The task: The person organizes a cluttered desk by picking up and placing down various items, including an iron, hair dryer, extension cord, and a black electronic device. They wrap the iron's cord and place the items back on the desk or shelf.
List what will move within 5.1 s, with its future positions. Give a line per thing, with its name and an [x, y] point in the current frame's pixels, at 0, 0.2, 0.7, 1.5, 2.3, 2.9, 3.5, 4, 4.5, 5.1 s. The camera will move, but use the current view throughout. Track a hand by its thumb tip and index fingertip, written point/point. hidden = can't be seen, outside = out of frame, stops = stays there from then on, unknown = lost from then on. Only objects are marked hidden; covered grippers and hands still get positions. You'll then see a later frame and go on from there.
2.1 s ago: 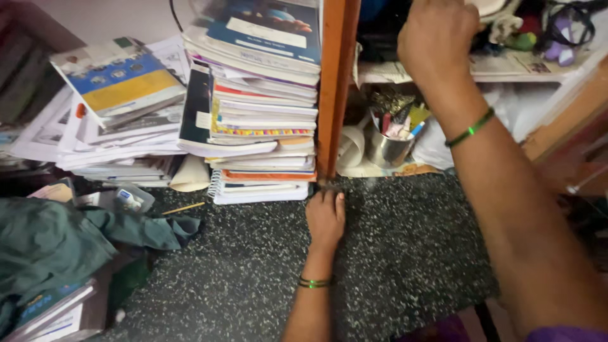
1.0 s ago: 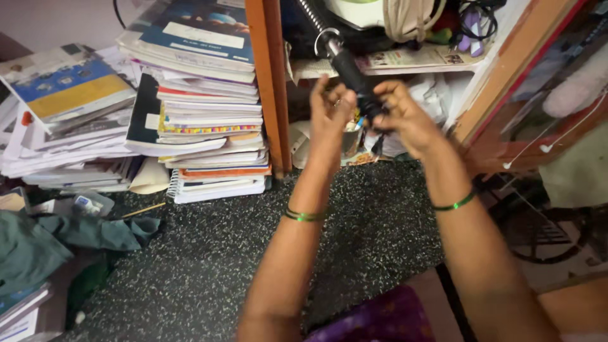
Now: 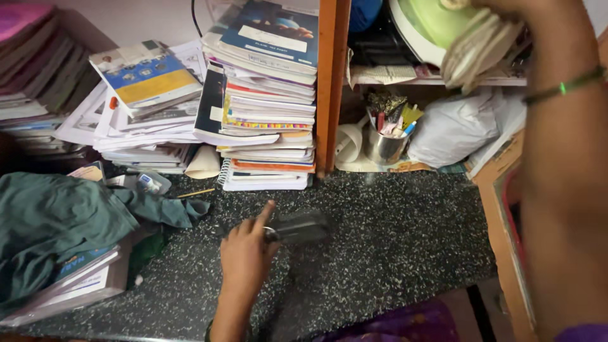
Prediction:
black hair straightening brush: [285, 231] [257, 214] [227, 237] [201, 271] [138, 211] [184, 213] [171, 200] stops
green and white clothes iron: [447, 27] [451, 72] [294, 229] [255, 220] stops
blue and white hair dryer: [364, 13] [364, 13] [364, 13] [364, 13] [364, 13] [363, 18] [390, 86] [186, 233] [190, 243] [190, 243]
left hand: [277, 245]/[267, 202] [268, 236]/[237, 195] [250, 254]/[220, 231] [216, 265]/[203, 250] [165, 224]/[123, 216] [210, 251]/[197, 239] [191, 260]/[194, 252] [175, 254]/[164, 246] [246, 237]/[233, 221] [329, 178]/[312, 157]
right hand: [473, 15]/[490, 1] [487, 81]/[504, 51] [305, 216]/[304, 205] [287, 322]/[269, 287] [312, 235]/[315, 235] [362, 36]/outside [389, 141]/[425, 85] [211, 259]/[184, 234] [272, 173]/[266, 153] [399, 73]/[421, 33]

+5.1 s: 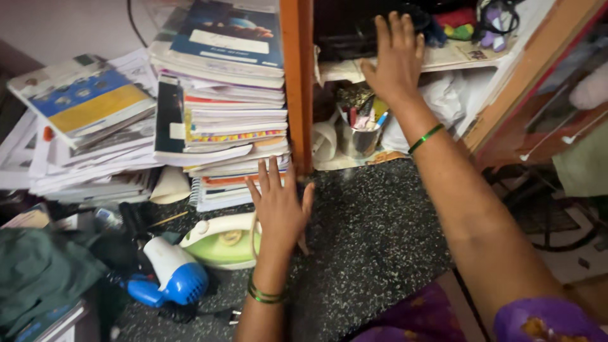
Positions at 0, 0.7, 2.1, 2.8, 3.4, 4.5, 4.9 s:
purple hair straightener: [494, 27] [494, 27] [253, 206] [240, 198] [235, 194] [240, 190] [240, 191]
left hand: [310, 183]/[287, 162] [306, 26]/outside [194, 203]/[202, 188] [248, 197]/[234, 184] [249, 193]/[233, 184] stops
right hand: [364, 62]/[382, 19] [421, 31]/[438, 3] [269, 209]/[274, 196] [277, 174]/[274, 160] [437, 18]/outside outside outside

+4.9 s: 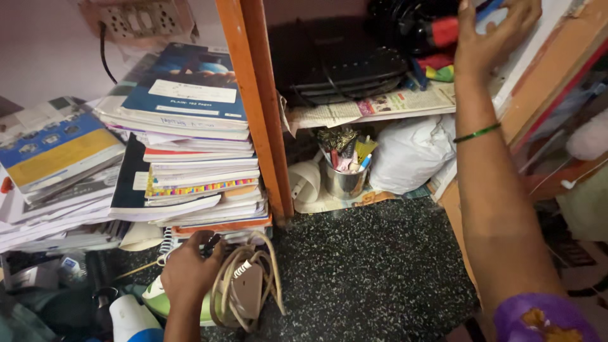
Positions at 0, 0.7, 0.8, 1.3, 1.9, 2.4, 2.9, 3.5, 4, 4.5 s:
blue-wired white extension cord: [489, 14] outside outside [453, 50] [203, 202] [186, 232] [178, 242] [183, 259] stops
black round appliance with wrapped cord: [407, 23] [407, 23] [407, 23] [407, 23] [407, 23] [407, 23] [407, 23] [407, 23] [419, 26] [418, 21]
left hand: [223, 243]/[209, 234] [220, 242]/[208, 236] [220, 243]/[207, 236] [213, 241]/[197, 230] [159, 248]/[128, 232] [162, 234]/[136, 221] [244, 212]/[229, 200] [233, 214]/[214, 182] [227, 217]/[208, 178] [227, 217]/[209, 177]
right hand: [468, 10]/outside [472, 4]/outside [472, 9]/outside [439, 87]/[500, 59] [220, 237]/[240, 180] [211, 269]/[198, 214] [236, 262]/[228, 235] [384, 90]/[400, 64] [416, 45]/[465, 5] [406, 43]/outside

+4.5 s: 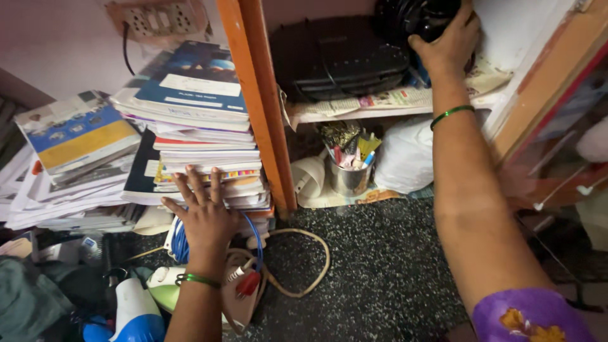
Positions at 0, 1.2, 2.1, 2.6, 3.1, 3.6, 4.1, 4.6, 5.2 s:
blue-wired white extension cord: [182, 239] [182, 239] [182, 239] [182, 239] [182, 239] [182, 239] [182, 239] [191, 244] [211, 234]
black round appliance with wrapped cord: [423, 19] [382, 282] outside [430, 316] [241, 282] [139, 248] [128, 243] [144, 255] [144, 255]
left hand: [230, 206]/[215, 168] [286, 241]/[265, 195] outside unknown
right hand: [414, 42]/outside [397, 310]/[412, 259] outside/[527, 317] [501, 335]/[460, 271] outside/[251, 278] [122, 322]/[99, 268] [144, 270]/[99, 246] [195, 238]/[202, 219] [247, 240]/[257, 232]

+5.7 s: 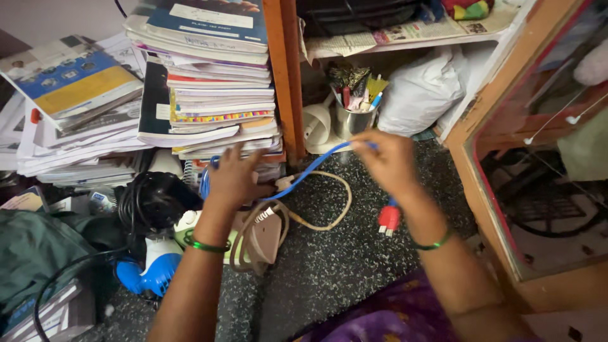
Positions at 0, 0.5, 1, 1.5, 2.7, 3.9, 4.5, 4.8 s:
blue-wired white extension cord: [217, 179] [249, 179] [249, 181] [304, 160] [343, 200] [175, 241] [127, 299] [296, 229]
left hand: [272, 193]/[263, 150] [266, 201]/[245, 152] [264, 189]/[231, 146] [311, 185]/[314, 151] [358, 217]/[317, 183] [130, 248]/[105, 210] [125, 294]/[95, 255] [272, 219]/[253, 185]
right hand: [355, 144]/[357, 141] [493, 173]/[492, 172] [431, 187]/[435, 177] [366, 193]/[373, 162] [382, 249]/[362, 232] [527, 166]/[519, 173] [459, 161]/[462, 160] [342, 250]/[327, 182]

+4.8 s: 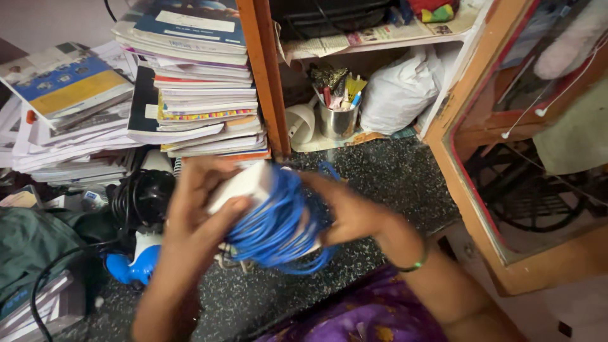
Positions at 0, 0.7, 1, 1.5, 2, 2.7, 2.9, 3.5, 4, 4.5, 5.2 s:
blue-wired white extension cord: [271, 219] [204, 161] [223, 174] [217, 174] [214, 174] [215, 174] [212, 175] [217, 177] [210, 176] [213, 176] [215, 176]
red pouch with colorful end: [434, 10] [434, 10] [434, 10] outside outside outside [444, 11] [333, 147] [273, 175] [294, 187] [303, 190]
blue-handled pliers: [400, 14] [400, 14] [400, 14] [400, 14] [400, 14] [405, 29] [406, 41] [340, 180] [287, 196] [313, 217] [313, 217]
left hand: [241, 202]/[224, 173] [208, 150]/[192, 147] [220, 163]/[207, 156] [209, 161]/[197, 152] [206, 163]/[194, 154] [210, 159]/[198, 154] [208, 157]/[193, 152] [201, 155]/[195, 155] [186, 155]/[180, 155] [189, 154]/[185, 153] [189, 155]/[190, 155]
right hand: [313, 237]/[299, 174] [363, 135]/[360, 127] [418, 54]/[428, 39] [405, 13]/[423, 5] [421, 20]/outside [438, 35]/[441, 23] [444, 47]/[446, 40] [395, 148]/[366, 122] [307, 167]/[297, 153] [325, 192]/[301, 159] outside

